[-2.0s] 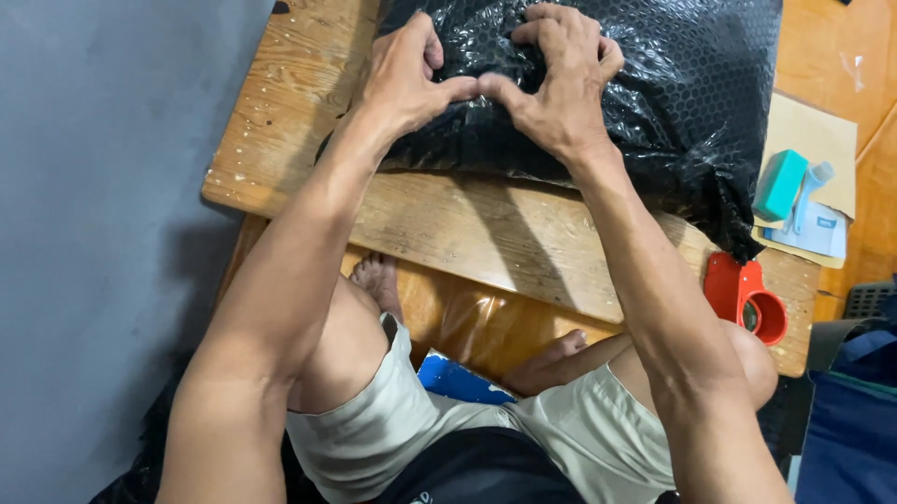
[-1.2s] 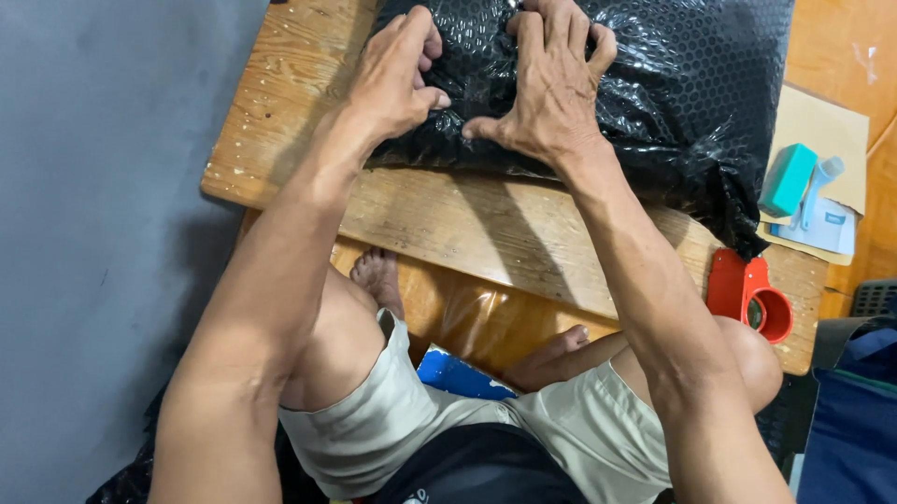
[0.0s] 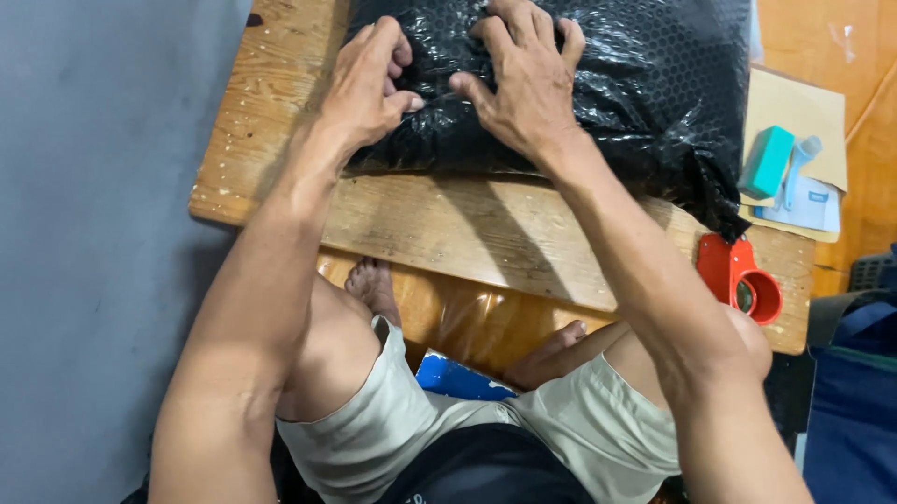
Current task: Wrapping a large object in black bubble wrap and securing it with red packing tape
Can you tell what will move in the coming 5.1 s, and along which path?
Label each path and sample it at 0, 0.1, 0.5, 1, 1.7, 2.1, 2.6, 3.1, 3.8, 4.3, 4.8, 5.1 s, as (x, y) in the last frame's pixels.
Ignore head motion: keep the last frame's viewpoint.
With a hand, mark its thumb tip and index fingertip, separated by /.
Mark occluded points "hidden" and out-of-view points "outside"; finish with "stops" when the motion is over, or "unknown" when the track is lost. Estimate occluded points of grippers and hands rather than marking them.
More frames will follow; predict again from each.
large black bubble-wrapped package: (554, 63) (561, 66) (591, 62) (648, 77) (677, 99) (660, 107) (671, 140) stops
red tape dispenser: (736, 280) (736, 280) (736, 280) (736, 280) (736, 280) (727, 293) (691, 306) (576, 328) (582, 340) (575, 338) (568, 333) (561, 328)
left hand: (409, 98)/(400, 61) (412, 103)/(405, 64) (522, 109)/(526, 102) (539, 123)/(540, 114) (585, 155)/(616, 117) (594, 142)/(621, 121) (604, 132)/(656, 104) (600, 210)/(585, 219) (615, 234)/(591, 208) (610, 232)/(570, 229) (572, 277)/(540, 241) (562, 275)/(537, 231)
right hand: (451, 76)/(478, 35) (497, 67)/(498, 32) (687, 101)/(687, 93) (621, 145)/(640, 136) (652, 141)/(674, 123) (730, 292)/(763, 304) (677, 326)/(695, 329) (569, 354)/(568, 338) (571, 365)/(570, 351) (563, 365)/(561, 350) (536, 373)/(550, 352) (524, 372)/(545, 352)

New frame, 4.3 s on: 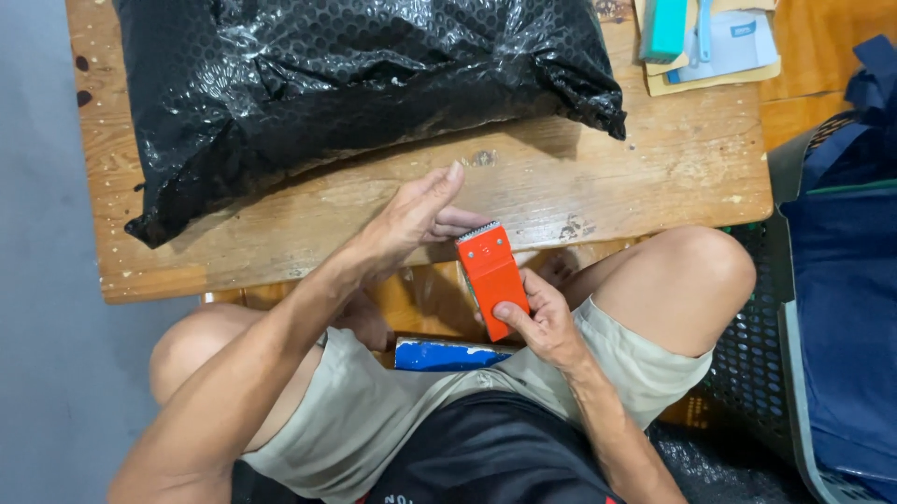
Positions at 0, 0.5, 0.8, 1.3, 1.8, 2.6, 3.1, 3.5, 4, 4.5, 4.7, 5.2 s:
large black bubble-wrapped package: (357, 59) (357, 59) (357, 59) (357, 59) (357, 59) (357, 59) (357, 59) (357, 59) (357, 59) (357, 59) (342, 31) (347, 38)
red tape dispenser: (493, 279) (489, 276) (487, 273) (484, 279) (487, 277) (647, 188) (682, 147) (685, 156) stops
piece of clear tape: hidden hidden hidden (464, 226) (466, 218) (563, 193) (520, 158) (522, 182) (499, 196) (489, 207) (499, 166) (451, 101)
left hand: (455, 163)/(458, 166) (474, 216)/(448, 187) (468, 218)/(442, 178) (468, 214)/(446, 172) (467, 203)/(446, 154) (553, 227)/(527, 112) (384, 122)/(479, 100) (388, 149)/(472, 101) (452, 259)/(493, 141) (451, 158)/(386, 60) (403, 107)/(389, 48) (399, 84)/(393, 90)
right hand: (491, 309)/(490, 294) (471, 325)/(485, 298) (465, 327)/(487, 299) (468, 327)/(485, 302) (467, 319)/(486, 300) (605, 211)/(654, 208) (635, 162)/(697, 147) (541, 166)/(522, 141) (517, 175)/(526, 167) (516, 205)/(533, 197) (519, 166)/(536, 147) (466, 115)/(496, 50)

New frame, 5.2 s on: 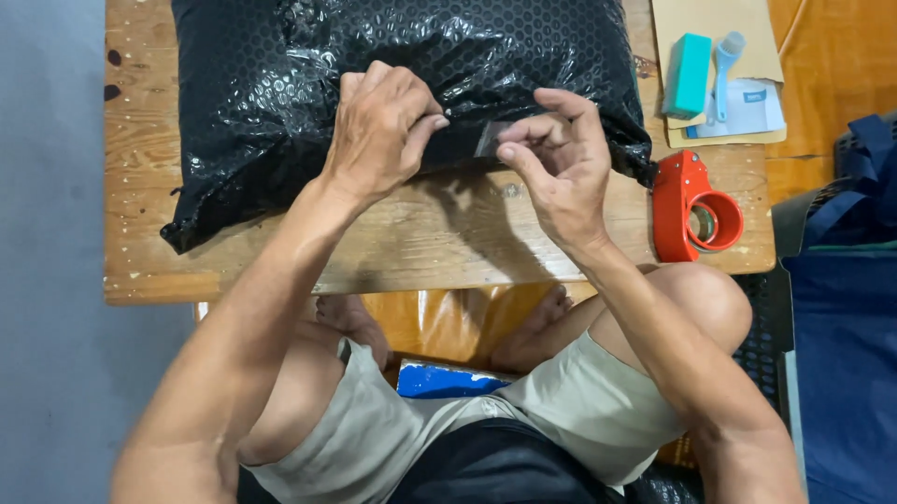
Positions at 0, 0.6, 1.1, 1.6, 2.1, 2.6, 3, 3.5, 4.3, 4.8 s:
large black bubble-wrapped package: (399, 70) (400, 77) (404, 83) (404, 83) (404, 83) (407, 83) (411, 85) (405, 85) (408, 65) (406, 67)
piece of clear tape: (492, 139) (495, 82) (500, 78) (501, 83) (484, 96) (461, 126) (450, 116) (440, 118) (438, 105) (434, 113)
left hand: (439, 116)/(433, 121) (435, 130)/(424, 134) (451, 326)/(453, 334) (457, 324)/(471, 323) (425, 163)/(419, 153) (423, 126)/(406, 96) (416, 116)/(414, 113) (412, 109)/(408, 114) (416, 101)/(410, 107) (414, 106)/(409, 114)
right hand: (504, 153)/(542, 96) (507, 99)/(537, 54) (515, 93)/(537, 52) (516, 99)/(538, 57) (504, 108)/(535, 54) (478, 133)/(507, 69) (465, 131)/(499, 65) (456, 128)/(489, 68) (448, 110)/(482, 66) (424, 113)/(467, 53)

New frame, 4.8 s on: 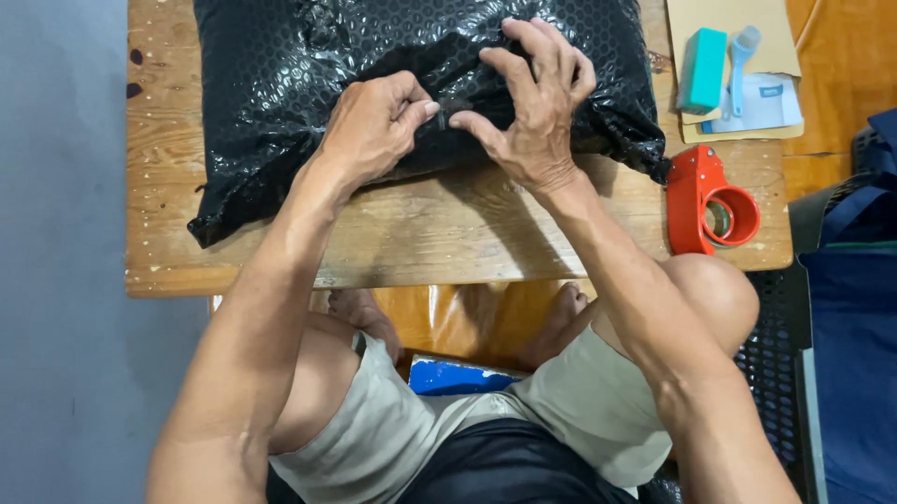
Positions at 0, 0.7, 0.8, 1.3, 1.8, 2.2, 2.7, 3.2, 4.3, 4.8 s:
large black bubble-wrapped package: (421, 70) (418, 68) (419, 68) (410, 69) (407, 69) (410, 69) (407, 65) (413, 57) (432, 70) (439, 66)
piece of clear tape: (447, 115) (433, 106) (433, 104) (426, 107) (432, 107) (432, 107) (432, 107) hidden hidden hidden
left hand: (428, 108)/(422, 115) (409, 100)/(403, 83) (411, 99)/(406, 83) (408, 96)/(400, 83) (405, 94)/(397, 83) (408, 95)/(400, 86) (401, 97)/(404, 86) (473, 265)/(486, 253) (576, 121)/(618, 99) (557, 136)/(598, 101)
right hand: (438, 114)/(482, 56) (427, 97)/(489, 58) (422, 88)/(489, 55) (412, 109)/(481, 61) (440, 114)/(478, 64) (429, 92)/(477, 63) (441, 109)/(475, 59) (488, 120)/(481, 65) (628, 181)/(664, 157) (633, 192)/(645, 173)

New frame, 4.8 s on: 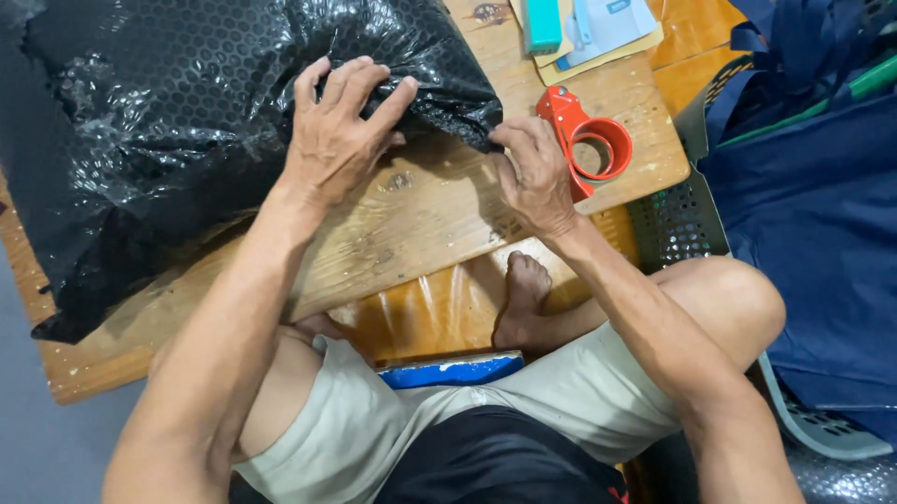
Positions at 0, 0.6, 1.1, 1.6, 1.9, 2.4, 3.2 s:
left hand: (396, 126)/(410, 79) (458, 109)/(455, 106) (462, 123)/(456, 106) (454, 129)/(451, 128) (458, 122)/(456, 122) (456, 121)/(452, 122) (463, 123)/(459, 129)
right hand: (496, 156)/(494, 135) (499, 122)/(506, 100) (473, 145)/(480, 112) (484, 141)/(484, 109) (478, 137)/(477, 125) (479, 138)/(483, 121) (473, 143)/(486, 128)

